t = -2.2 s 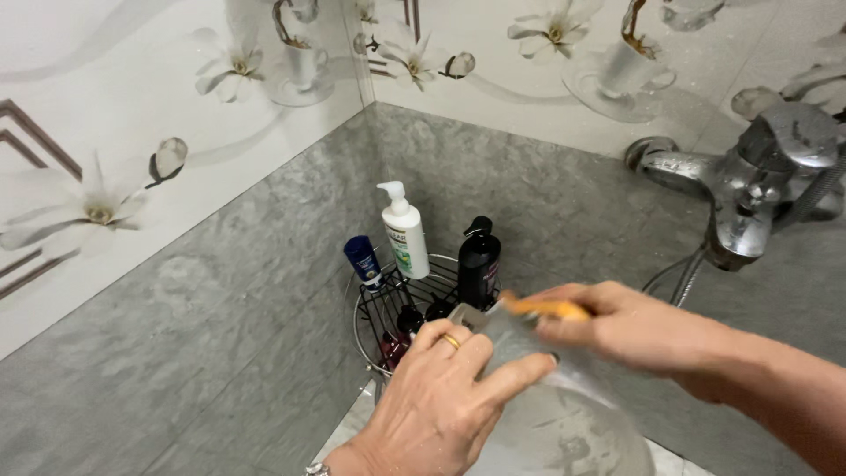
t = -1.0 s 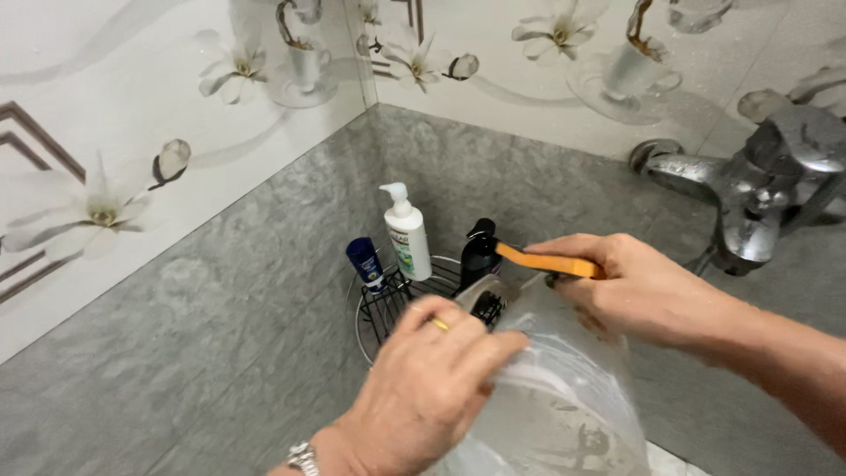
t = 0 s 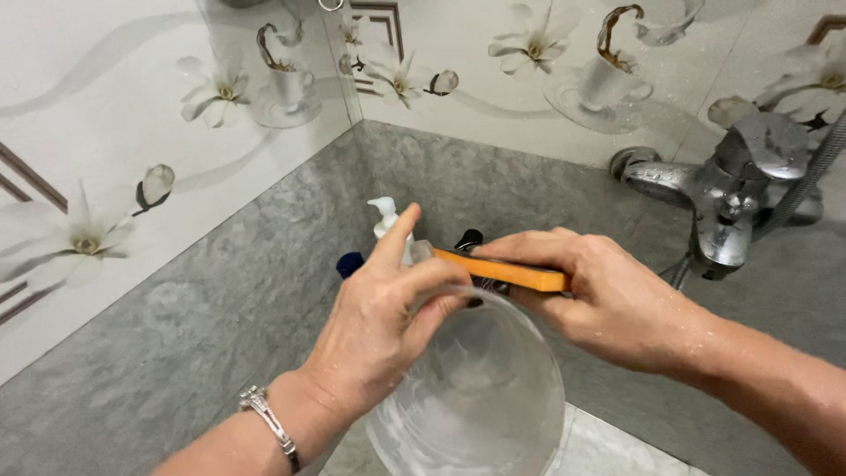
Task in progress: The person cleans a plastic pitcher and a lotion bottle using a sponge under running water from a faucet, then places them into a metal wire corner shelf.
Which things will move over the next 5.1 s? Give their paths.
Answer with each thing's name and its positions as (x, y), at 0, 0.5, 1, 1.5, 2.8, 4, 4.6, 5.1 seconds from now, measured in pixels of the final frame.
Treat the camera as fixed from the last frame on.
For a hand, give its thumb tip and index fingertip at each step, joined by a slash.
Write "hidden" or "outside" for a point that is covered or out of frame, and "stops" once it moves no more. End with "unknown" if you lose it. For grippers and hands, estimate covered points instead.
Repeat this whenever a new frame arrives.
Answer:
clear plastic pitcher: (469, 383) (467, 382) (469, 387) (469, 398) (460, 316) (447, 277) (435, 280) (441, 281)
orange and dark brown sponge: (502, 272) (496, 240) (494, 224) (483, 231) (614, 331) (503, 389) (522, 368) (506, 379)
left hand: (457, 309)/(462, 285) (459, 290)/(459, 267) (457, 291)/(452, 275) (458, 306)/(448, 293) (369, 361)/(385, 364) (393, 333)/(406, 329) (390, 338)/(406, 335) (399, 338)/(414, 332)
right hand: (521, 297)/(478, 262) (534, 259)/(492, 240) (534, 244)/(491, 229) (527, 240)/(469, 229) (587, 325)/(572, 321) (548, 397)/(494, 364) (544, 375)/(509, 355) (547, 381)/(488, 362)

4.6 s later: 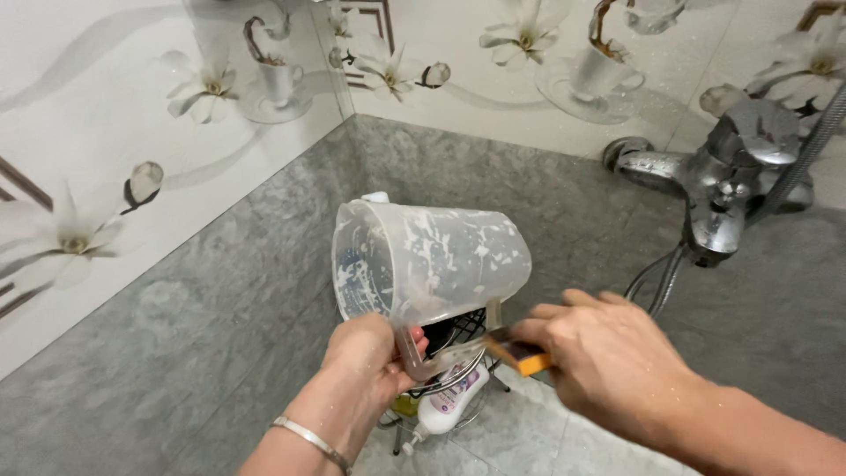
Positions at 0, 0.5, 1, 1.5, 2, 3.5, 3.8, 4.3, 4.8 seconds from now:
clear plastic pitcher: (431, 264) (435, 267) (449, 280) (484, 341) (485, 384) (398, 465) outside outside outside
orange and dark brown sponge: (518, 352) (502, 361) (566, 342) (621, 409) (578, 371) (414, 465) outside outside outside
white pump lotion bottle with purple label: (449, 399) (449, 399) (449, 399) (449, 399) (449, 399) (449, 399) (449, 399) (543, 432) (552, 427)
left hand: (387, 332)/(402, 329) (395, 332)/(410, 326) (407, 323)/(418, 322) (439, 279)/(436, 288) (453, 388)/(450, 369) outside/(372, 465) outside (431, 443)/(412, 436) (488, 402)/(487, 399)
right hand: (540, 363)/(505, 345) (543, 370)/(485, 352) (606, 360)/(568, 338) (641, 427)/(632, 407) (598, 369)/(588, 369) (542, 462)/(536, 457) outside outside outside

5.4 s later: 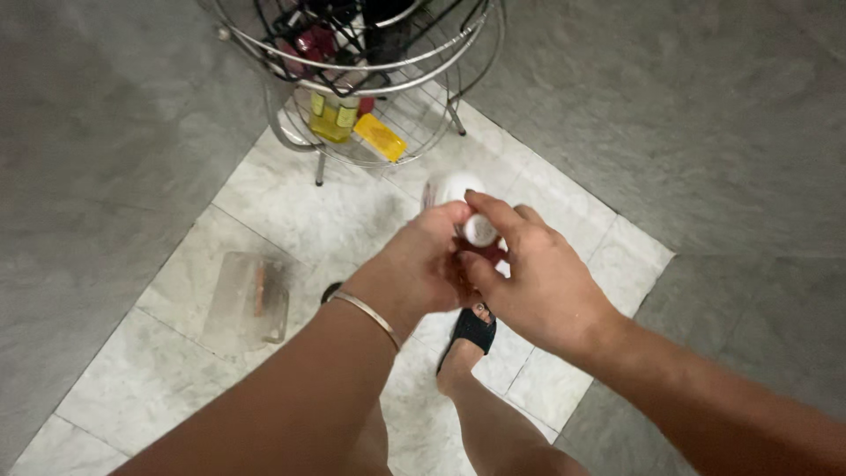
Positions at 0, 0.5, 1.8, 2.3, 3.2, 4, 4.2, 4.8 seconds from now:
white pump lotion bottle with purple label: (457, 205) (473, 173) hidden outside outside outside outside outside
left hand: (471, 213)/(488, 227) (465, 218)/(471, 253) outside/(786, 48) outside/(780, 61) outside/(819, 73) outside (839, 110)/(734, 140) outside/(723, 101)
right hand: (471, 261)/(472, 196) (491, 216)/(483, 206) unknown

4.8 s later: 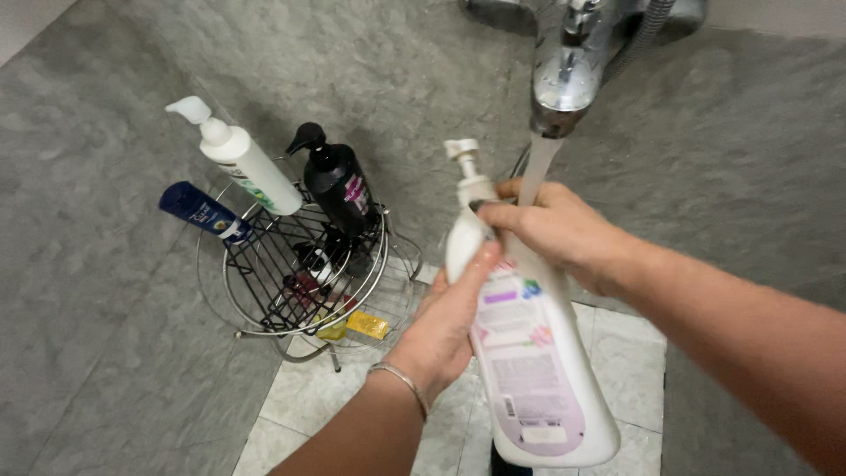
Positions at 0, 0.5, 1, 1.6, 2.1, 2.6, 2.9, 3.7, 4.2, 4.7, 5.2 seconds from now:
white pump lotion bottle with purple label: (526, 337) (509, 333) (522, 329) (506, 327) (490, 306) (490, 298) (480, 302) (476, 294) (475, 293) (441, 313) (369, 371)
left hand: (492, 246)/(492, 250) (563, 332)/(456, 252) (537, 315)/(477, 252) (541, 330)/(490, 264) (504, 356)/(476, 293) (495, 344)/(470, 285) (487, 344)/(464, 289) (485, 340)/(459, 285) (483, 339)/(456, 287) (450, 356)/(426, 301) (373, 404)/(361, 349)
right hand: (486, 209)/(483, 208) (484, 205)/(487, 219) (471, 202)/(473, 220) (489, 210)/(501, 228) (504, 237)/(498, 229) (675, 153)/(686, 127) (736, 26)/(731, 3) outside outside (582, 139)/(587, 142) (445, 263)/(446, 269)

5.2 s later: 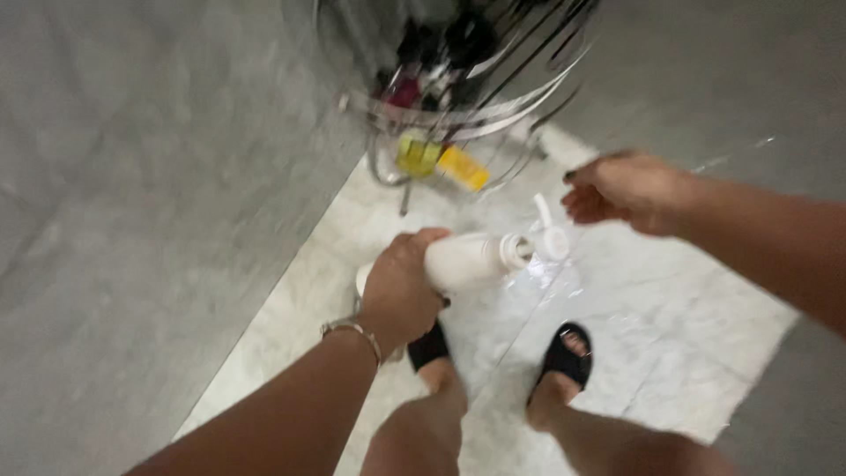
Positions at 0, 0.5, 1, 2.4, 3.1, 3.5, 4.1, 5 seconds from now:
white pump lotion bottle with purple label: (447, 264) (445, 291) (452, 300) (771, 317) (704, 299) (707, 290) (773, 314) (760, 328)
left hand: (440, 301)/(445, 238) (447, 330)/(423, 269) (461, 348)/(437, 278) (830, 302)/(768, 220) (803, 291)/(735, 202) (809, 292)/(749, 202) (839, 274)/(787, 204) (798, 290)/(766, 217)
right hand: (575, 171)/(566, 181) (498, 229)/(504, 219) (565, 171)/(578, 169) outside outside outside outside outside

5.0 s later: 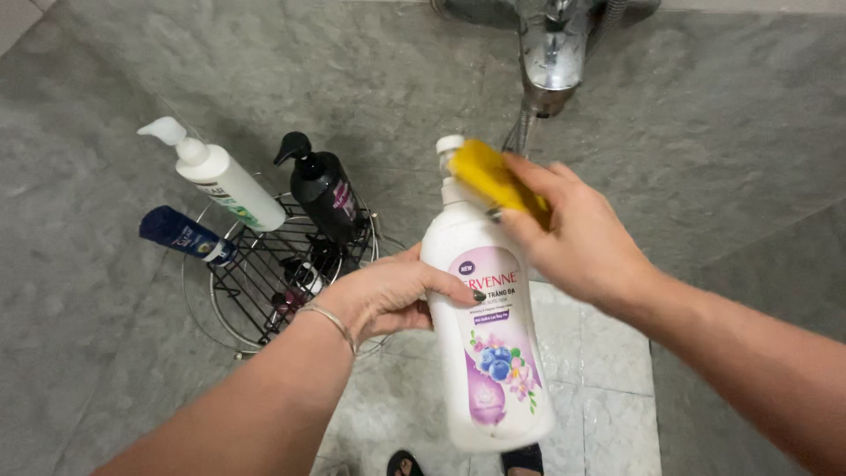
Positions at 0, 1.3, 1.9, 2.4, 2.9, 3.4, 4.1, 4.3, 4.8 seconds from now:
white pump lotion bottle with purple label: (486, 324) (464, 326) (453, 322) (430, 305) (448, 300) (419, 284) (443, 302) (447, 330) (450, 313)
yellow scrub brush: (500, 181) (519, 167) (499, 168) (566, 207) (501, 168) (504, 192) (519, 177) (547, 200) (575, 208)
left hand: (473, 298)/(474, 250) (522, 287)/(501, 219) (509, 288)/(490, 219) (490, 269)/(468, 200) (501, 314)/(447, 203) (499, 318)/(445, 200) (518, 317)/(451, 208) (511, 306)/(471, 234) (508, 283)/(474, 223)
right hand: (517, 221)/(520, 167) (529, 204)/(516, 152) (516, 203)/(502, 153) (570, 231)/(555, 185) (509, 204)/(494, 161) (515, 227)/(494, 181) (531, 218)/(516, 169) (550, 243)/(527, 182) (574, 247)/(554, 188)

